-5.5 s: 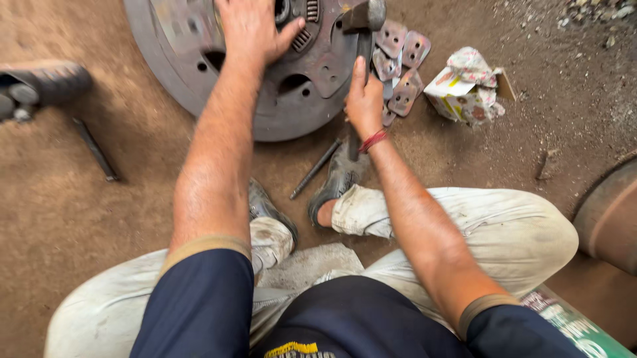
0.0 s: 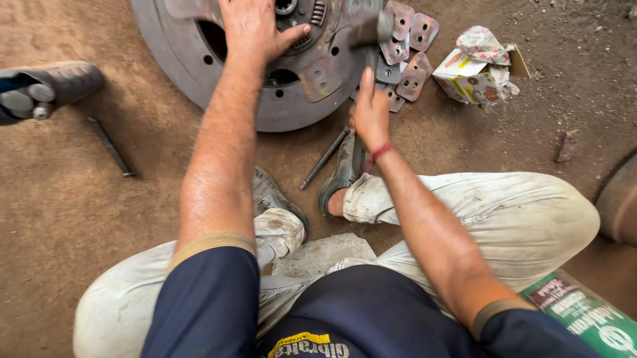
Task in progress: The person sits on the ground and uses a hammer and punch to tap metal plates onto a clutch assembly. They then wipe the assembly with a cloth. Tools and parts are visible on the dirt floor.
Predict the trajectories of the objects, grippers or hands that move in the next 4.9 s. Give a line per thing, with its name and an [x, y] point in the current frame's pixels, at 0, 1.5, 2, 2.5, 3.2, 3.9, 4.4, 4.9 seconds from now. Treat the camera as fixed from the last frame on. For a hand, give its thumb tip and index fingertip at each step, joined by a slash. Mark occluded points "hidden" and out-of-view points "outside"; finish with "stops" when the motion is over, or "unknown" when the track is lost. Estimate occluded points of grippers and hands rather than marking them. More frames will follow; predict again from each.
metal hammer: [368, 75] [348, 94] [370, 41] [352, 74] [348, 87] [425, 86] [433, 115] hidden
clutch disc with springs: [284, 8] [277, 13] [275, 16] [278, 15] [282, 14] [259, 7] [334, 77] [334, 77]
left hand: [306, 31]/outside [293, 18]/outside [290, 36]/outside unknown
right hand: [368, 82]/[359, 113] [348, 100]/[342, 128] [376, 52]/[365, 81] [356, 79]/[351, 100] [352, 103]/[355, 120] [435, 114]/[445, 114] [444, 137]/[450, 135] [431, 133]/[439, 127]

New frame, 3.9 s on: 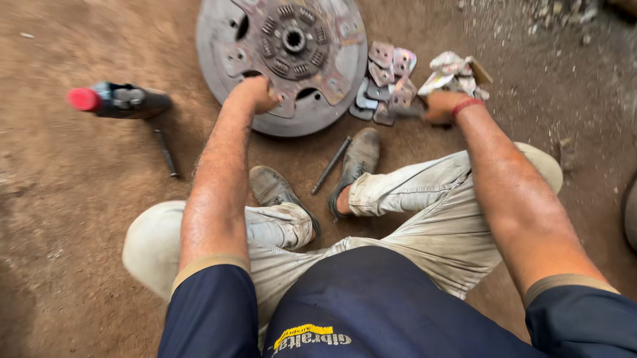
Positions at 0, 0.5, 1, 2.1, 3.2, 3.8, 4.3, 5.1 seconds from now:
metal hammer: [423, 112] [440, 149] hidden hidden [440, 157] stops
clutch disc with springs: [294, 40] [315, 43] stops
white patterned cloth: [450, 67] [450, 67] [450, 67] [450, 67] [450, 67] [450, 67] [511, 55] [364, 122]
left hand: [280, 99]/[269, 76] [310, 194]/[299, 170] [334, 190]/[318, 169] [336, 197]/[320, 179] [321, 185]/[308, 165] [314, 181]/[299, 162] [367, 151]/[366, 133] [351, 134]/[358, 128]
right hand: [427, 122]/[436, 124] [440, 147]/[446, 147] [427, 141]/[434, 138] [515, 141]/[498, 125] [627, 41]/[604, 49] [489, 110]/[501, 106] [549, 103]/[534, 92] [398, 147]/[399, 139]

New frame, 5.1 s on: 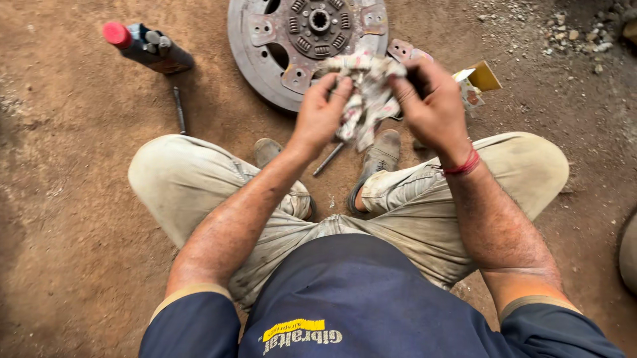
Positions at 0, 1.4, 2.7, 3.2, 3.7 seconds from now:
white patterned cloth: [366, 92] [368, 120] [382, 93] [409, 90] [340, 132]
left hand: [350, 85]/[357, 82] [351, 92]/[370, 96] [380, 90]/[374, 62] [324, 76]/[337, 69] [305, 66]/[331, 54]
right hand: [388, 82]/[389, 77] [356, 126]/[360, 116] [362, 104]/[363, 92] [431, 54]/[422, 83] [333, 126]/[338, 116]

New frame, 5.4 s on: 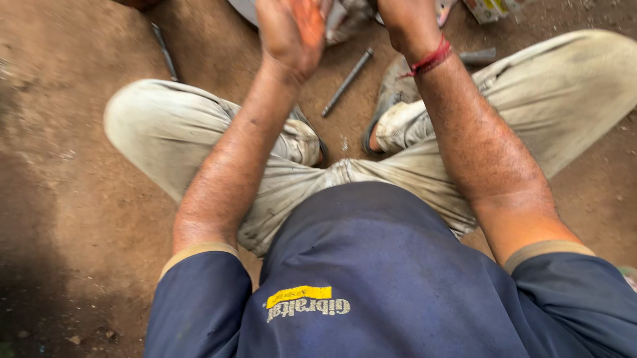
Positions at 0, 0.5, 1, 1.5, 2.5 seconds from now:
white patterned cloth: [346, 18] [338, 24] [332, 4] outside [276, 3]
right hand: [374, 16]/[382, 12] [346, 29]/[354, 17] outside outside [298, 63]/outside

